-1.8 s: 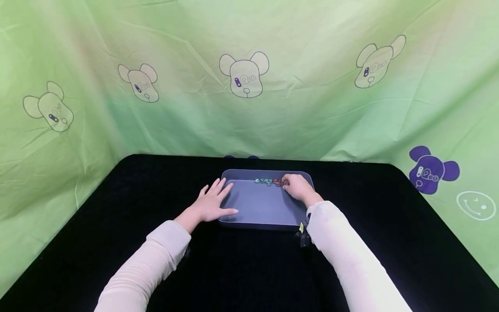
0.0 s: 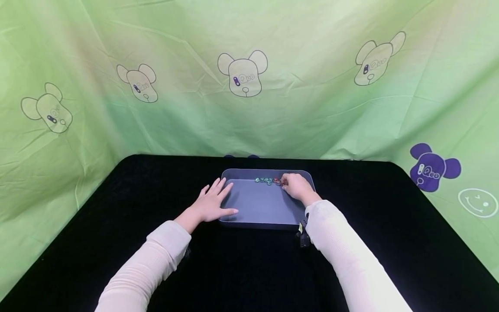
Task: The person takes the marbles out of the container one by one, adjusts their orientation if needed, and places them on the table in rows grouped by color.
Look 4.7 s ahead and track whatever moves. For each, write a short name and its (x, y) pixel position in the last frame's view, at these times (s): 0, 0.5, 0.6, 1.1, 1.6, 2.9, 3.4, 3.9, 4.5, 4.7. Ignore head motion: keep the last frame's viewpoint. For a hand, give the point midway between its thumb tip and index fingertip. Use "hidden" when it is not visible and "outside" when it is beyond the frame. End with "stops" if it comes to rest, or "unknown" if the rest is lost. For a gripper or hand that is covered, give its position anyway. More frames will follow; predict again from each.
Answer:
red glass marble: (283, 184) (284, 184) (284, 184) (284, 183) (282, 185) (266, 204) (261, 215) (249, 230) (238, 240) (233, 243)
right hand: (296, 185) (296, 186) (297, 186) (297, 185) (295, 187) (278, 206) (273, 218) (262, 230) (251, 241) (246, 245)

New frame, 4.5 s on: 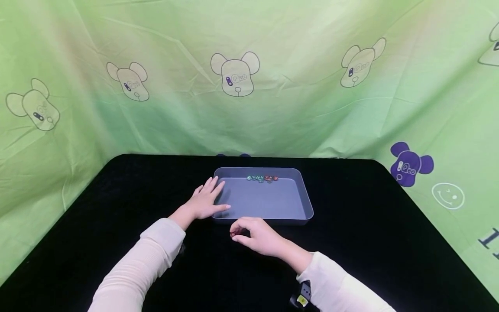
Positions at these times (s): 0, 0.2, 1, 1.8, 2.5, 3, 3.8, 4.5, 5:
red glass marble: (232, 235) (228, 238) (223, 244) stops
right hand: (245, 236) (240, 239) (234, 245) (234, 248) (235, 248) (238, 246) (249, 229) (261, 212) (268, 202)

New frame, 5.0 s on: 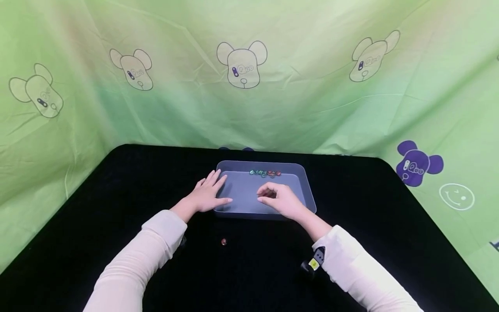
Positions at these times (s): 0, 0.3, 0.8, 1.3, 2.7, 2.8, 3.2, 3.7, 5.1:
right hand: (271, 197) (274, 192) (277, 186) (278, 183) (284, 175) stops

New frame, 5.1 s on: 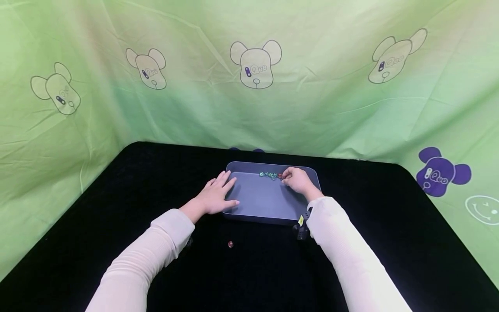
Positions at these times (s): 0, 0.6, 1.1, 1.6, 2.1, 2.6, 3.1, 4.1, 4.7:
dark red glass marble: (283, 179) (283, 179) (283, 179) (283, 179) (283, 179) (283, 180) (284, 180) (279, 180) (276, 189)
right hand: (296, 180) (295, 179) (295, 179) (295, 179) (295, 180) (296, 182) (297, 181) (292, 181) (289, 189)

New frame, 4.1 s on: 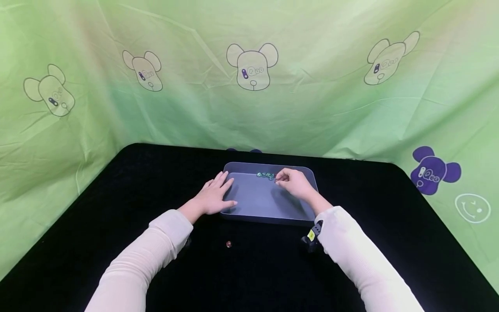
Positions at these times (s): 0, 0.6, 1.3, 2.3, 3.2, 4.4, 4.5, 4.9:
dark red glass marble: (277, 180) (274, 189) (269, 199) (259, 222) (256, 239) (255, 246) stops
right hand: (290, 182) (286, 190) (282, 199) (272, 222) (269, 240) (269, 248) stops

